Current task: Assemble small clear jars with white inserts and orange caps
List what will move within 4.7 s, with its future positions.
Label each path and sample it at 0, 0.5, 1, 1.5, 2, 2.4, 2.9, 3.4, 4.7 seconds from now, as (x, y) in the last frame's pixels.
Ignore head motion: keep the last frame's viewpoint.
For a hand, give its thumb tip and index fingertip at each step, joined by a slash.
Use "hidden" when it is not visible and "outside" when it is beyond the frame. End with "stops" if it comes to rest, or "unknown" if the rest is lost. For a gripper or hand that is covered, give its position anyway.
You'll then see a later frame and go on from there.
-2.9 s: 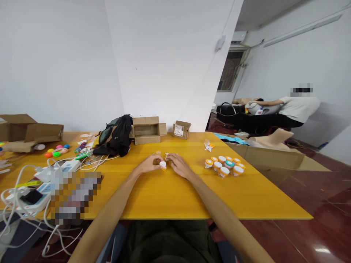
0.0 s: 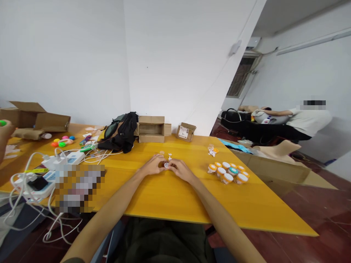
small white plastic piece: hidden hidden hidden hidden (152, 157) (152, 158) (161, 153) (166, 155) (166, 158)
left hand: (168, 168)/(167, 167) (167, 168)/(168, 167) (168, 168)/(167, 166) (164, 168)/(169, 163) (153, 159)/(156, 157) (155, 160)/(155, 161) (163, 154)/(163, 153) (169, 157)/(165, 154) (169, 160)/(169, 161)
right hand: (167, 167)/(167, 170) (168, 167)/(166, 170) (167, 166)/(165, 166) (173, 160)/(170, 159) (170, 161)/(167, 162) (172, 157)/(170, 159) (172, 154)/(173, 161) (169, 156)/(167, 159) (168, 159)/(167, 163)

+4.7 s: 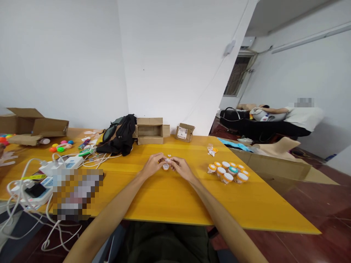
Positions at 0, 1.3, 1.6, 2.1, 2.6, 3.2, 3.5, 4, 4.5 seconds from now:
left hand: (168, 161)/(168, 162) (171, 163)/(168, 162) (170, 159)/(169, 161) (170, 159)/(168, 161) (171, 160)/(168, 160) (165, 155)/(163, 154) (165, 157)/(164, 155) (166, 157)/(166, 154) (167, 157)/(168, 153)
right hand: (167, 161)/(166, 165) (168, 158)/(165, 160) (169, 158)/(164, 158) (169, 158)/(163, 158) (169, 158)/(165, 159) (172, 161)/(165, 157) (171, 160)/(167, 163) (169, 157)/(168, 157) (167, 159)/(168, 158)

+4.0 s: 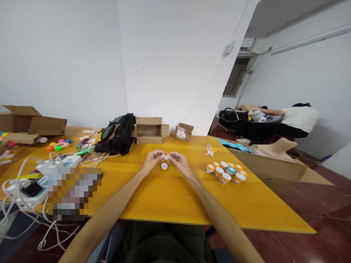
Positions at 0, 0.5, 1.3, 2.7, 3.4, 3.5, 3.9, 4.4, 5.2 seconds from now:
small white plastic piece: (163, 156) (165, 156) (166, 156) (166, 157) (167, 158) (166, 158) (167, 159) (167, 158) (176, 162)
left hand: (165, 157)/(165, 154) (166, 157)/(166, 152) (169, 159)/(170, 153) (168, 158)/(166, 159) (170, 159)/(167, 160) (169, 159)/(167, 160) (169, 158)/(166, 161) (168, 158)/(167, 160) (165, 170)/(165, 167)
right hand: (167, 157)/(167, 157) (165, 159)/(166, 158) (167, 156)/(167, 157) (166, 157)/(168, 158) (167, 158)/(167, 160) (166, 159)/(167, 160) (166, 159)/(167, 160) (166, 159)/(167, 160) (174, 161)/(172, 162)

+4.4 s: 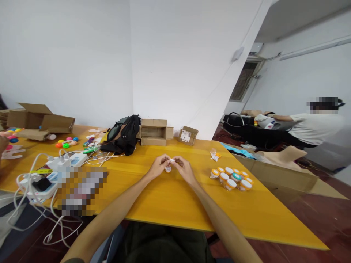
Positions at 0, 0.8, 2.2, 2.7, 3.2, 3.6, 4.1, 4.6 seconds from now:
small white plastic piece: (171, 161) (179, 165) (171, 168) stops
left hand: (173, 161)/(171, 163) (169, 172)/(169, 169) (172, 173)/(168, 173) stops
right hand: (171, 161)/(171, 162) (178, 164)/(176, 165) (171, 167)/(167, 167) stops

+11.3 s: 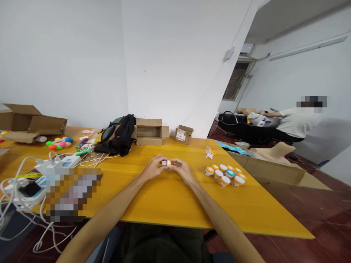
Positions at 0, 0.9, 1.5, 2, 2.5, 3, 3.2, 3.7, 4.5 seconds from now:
small clear jar: hidden hidden hidden hidden hidden (159, 158) (159, 158) (165, 158) (166, 162)
left hand: (167, 167)/(170, 163) (170, 167)/(170, 165) (171, 168)/(170, 166) (171, 168)/(169, 166) (168, 168)/(170, 166) (160, 164)/(162, 153) (160, 162)/(164, 157) (167, 158)/(163, 156) (169, 163)/(169, 161)
right hand: (168, 167)/(168, 163) (167, 167)/(167, 164) (168, 165)/(167, 165) (169, 163)/(167, 167) (167, 160)/(169, 171) (171, 158)/(171, 162) (172, 159)/(171, 159) (168, 164)/(170, 161) (164, 167)/(167, 162)

